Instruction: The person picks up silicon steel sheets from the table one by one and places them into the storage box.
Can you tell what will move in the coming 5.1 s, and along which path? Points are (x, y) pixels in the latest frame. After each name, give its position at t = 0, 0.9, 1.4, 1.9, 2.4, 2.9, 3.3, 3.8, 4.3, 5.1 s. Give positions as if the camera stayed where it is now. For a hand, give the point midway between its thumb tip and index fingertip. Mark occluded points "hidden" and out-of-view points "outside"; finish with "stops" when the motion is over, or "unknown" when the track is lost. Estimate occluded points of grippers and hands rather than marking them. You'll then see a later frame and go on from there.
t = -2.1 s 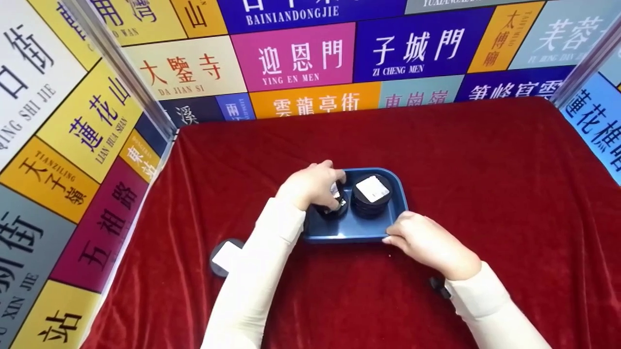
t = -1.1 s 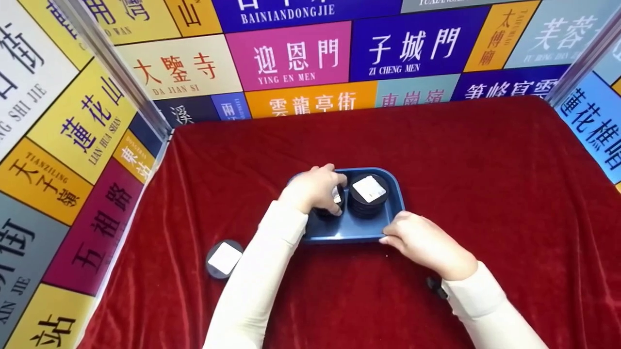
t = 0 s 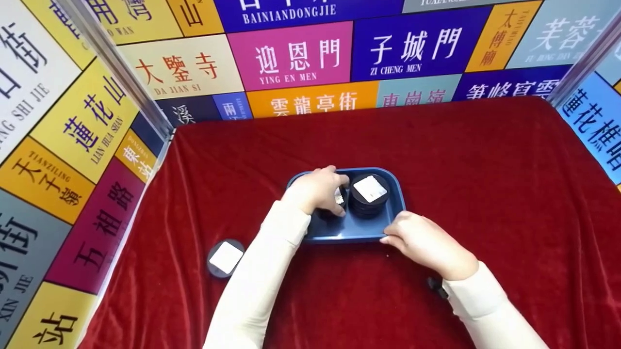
left hand: (351, 198) (344, 190) (335, 189) (327, 191) (320, 195) (313, 199) (311, 203) (304, 205) (298, 207) (290, 209)

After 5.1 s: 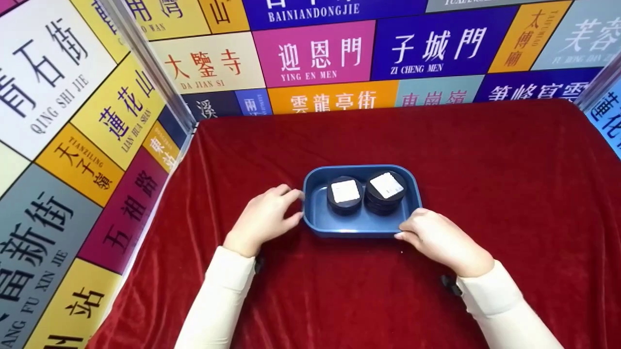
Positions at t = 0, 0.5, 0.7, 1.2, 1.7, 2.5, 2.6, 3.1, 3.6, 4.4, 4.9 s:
black round steel sheet with white label: (241, 242) (241, 242) (241, 242) (241, 242) (241, 242) (241, 242) (241, 242) (241, 242) (246, 250) (252, 249) (252, 244)
left hand: (307, 202) (296, 209) (292, 213) (287, 219) (280, 227) (274, 234) (274, 235) (272, 240) stops

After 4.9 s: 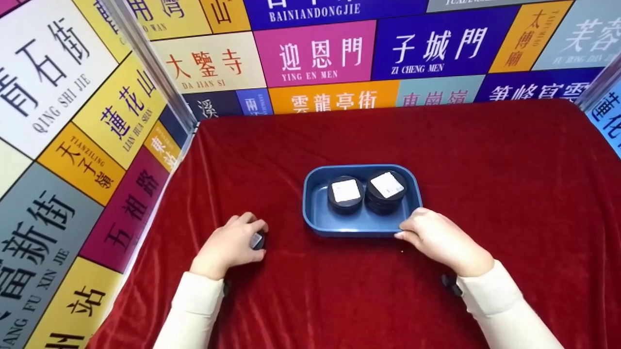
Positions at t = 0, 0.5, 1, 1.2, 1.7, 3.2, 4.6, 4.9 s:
black round steel sheet with white label: (253, 240) (258, 235) (260, 233) (263, 231) (266, 228) (277, 220) (288, 211) (292, 209)
left hand: (271, 238) (276, 233) (279, 230) (281, 229) (285, 225) (293, 216) (305, 209) (309, 207)

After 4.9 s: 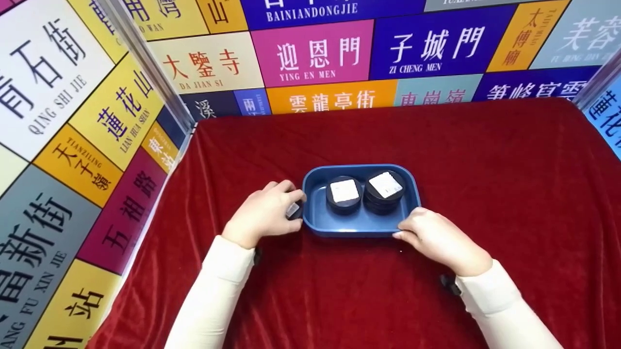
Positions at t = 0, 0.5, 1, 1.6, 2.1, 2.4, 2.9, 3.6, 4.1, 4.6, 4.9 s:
black round steel sheet with white label: (290, 210) (296, 208) (301, 206) (306, 204) (312, 202) (314, 201) (321, 200) (326, 197) (333, 194) (337, 192) (339, 191)
left hand: (308, 208) (314, 206) (319, 205) (324, 202) (329, 201) (331, 201) (339, 199) (343, 196) (350, 194) (353, 193) (355, 193)

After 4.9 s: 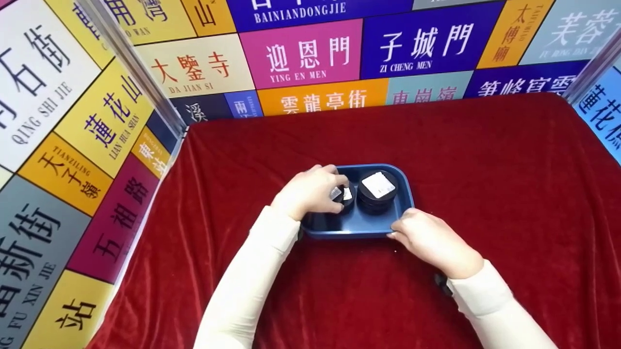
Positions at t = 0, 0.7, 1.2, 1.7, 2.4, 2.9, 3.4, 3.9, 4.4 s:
black round steel sheet with white label: (332, 192) (335, 190) (339, 186) (343, 186) stops
left hand: (348, 194) (351, 192) (356, 188) stops

